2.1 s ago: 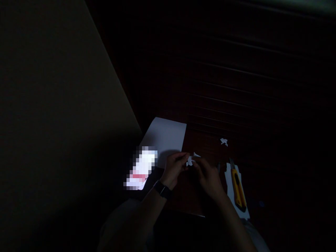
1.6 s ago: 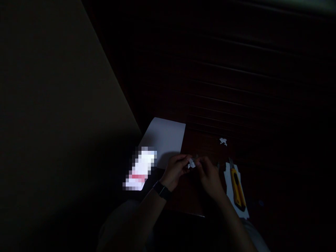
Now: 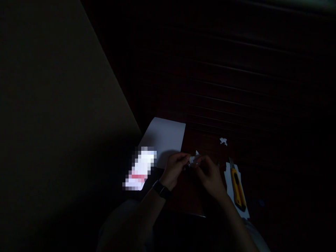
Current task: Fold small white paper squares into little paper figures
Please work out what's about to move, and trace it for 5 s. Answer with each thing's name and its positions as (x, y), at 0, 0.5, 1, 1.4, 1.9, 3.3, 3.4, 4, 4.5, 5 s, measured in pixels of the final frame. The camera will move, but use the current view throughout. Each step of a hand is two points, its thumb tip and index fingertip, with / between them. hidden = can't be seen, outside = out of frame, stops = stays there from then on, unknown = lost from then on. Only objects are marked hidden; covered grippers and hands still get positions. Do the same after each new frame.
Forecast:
white folded paper frog: (193, 160) (193, 160) (194, 158) (194, 161) (194, 160) (196, 155) (196, 155) (196, 155) (196, 153) (196, 156)

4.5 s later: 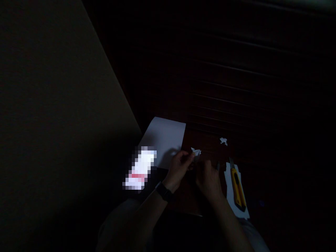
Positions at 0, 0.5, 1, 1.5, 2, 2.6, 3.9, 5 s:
white folded paper frog: (196, 153) (196, 156) (197, 159) (197, 158) (195, 158) (197, 161) (197, 157) (197, 158)
right hand: (200, 169)/(198, 166) (201, 164)/(195, 158) (200, 163)/(199, 161) (199, 164)/(199, 160) (200, 163)/(196, 161) (198, 166)/(196, 171) (201, 163)/(198, 162) (203, 162)/(201, 156)

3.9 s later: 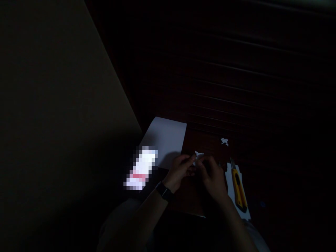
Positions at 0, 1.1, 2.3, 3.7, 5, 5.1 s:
white folded paper frog: (198, 157) (198, 158) (199, 158) (204, 159) (201, 167) (199, 167)
left hand: (196, 157)/(196, 160) (197, 158)/(196, 161) (197, 158)/(197, 162) (200, 162)/(202, 162) (205, 173)/(201, 163) (205, 173)/(201, 169)
right hand: (202, 163)/(200, 162) (204, 162)/(202, 157) (203, 163)/(200, 167) (205, 163)/(207, 165) (206, 160)/(205, 160) (204, 161)/(203, 162)

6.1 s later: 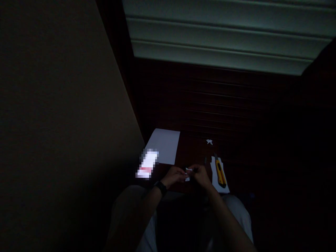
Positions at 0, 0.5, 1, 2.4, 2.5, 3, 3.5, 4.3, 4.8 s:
white folded paper frog: (187, 174) (186, 159) (187, 154) (188, 150) stops
left hand: (189, 175)/(188, 177) (190, 163)/(187, 163) (189, 156)/(188, 157) (188, 151)/(189, 154) (188, 151)/(188, 153) (188, 151)/(189, 154) (188, 151)/(189, 154) (188, 153)/(189, 152) (189, 155)/(189, 153)
right hand: (188, 171)/(188, 170) (186, 156)/(187, 157) (188, 151)/(189, 151) (190, 154)/(190, 155) (190, 155)/(190, 156) (190, 157)/(190, 154) stops

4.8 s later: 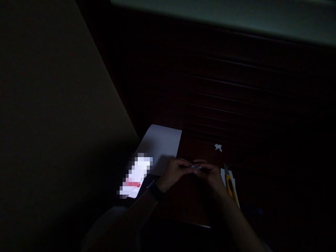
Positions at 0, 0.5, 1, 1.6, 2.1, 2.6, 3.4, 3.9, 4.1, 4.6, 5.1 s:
left hand: (194, 171)/(194, 168) (189, 162)/(191, 156) (190, 161)/(190, 157) (190, 162)/(190, 158) (192, 165)/(193, 159) (197, 173)/(196, 164) (195, 176)/(194, 165) (194, 175)/(193, 164) (196, 175)/(194, 165) (192, 173)/(193, 163) (194, 178)/(194, 161)
right hand: (196, 172)/(196, 168) (196, 170)/(194, 168) (194, 175)/(190, 167) (191, 174)/(191, 165) (196, 168)/(197, 167) (198, 168)/(203, 162) (192, 174)/(196, 167) (192, 175)/(195, 166) (193, 174)/(197, 165) (195, 172)/(196, 163) (198, 168)/(200, 168)

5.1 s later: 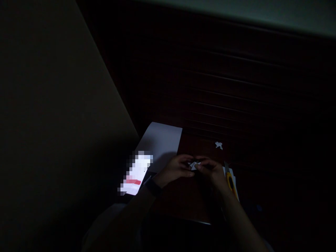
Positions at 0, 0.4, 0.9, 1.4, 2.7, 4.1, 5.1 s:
left hand: (195, 175)/(195, 159) (196, 170)/(196, 165) (194, 165)/(194, 168) (193, 164)/(191, 156) (190, 160)/(192, 158) (193, 165)/(197, 163) (194, 168)/(195, 167)
right hand: (198, 166)/(200, 166) (199, 164)/(200, 163) (199, 164)/(197, 163) (196, 166)/(196, 160) (195, 171)/(195, 164) (198, 170)/(198, 165) (198, 169)/(198, 166)

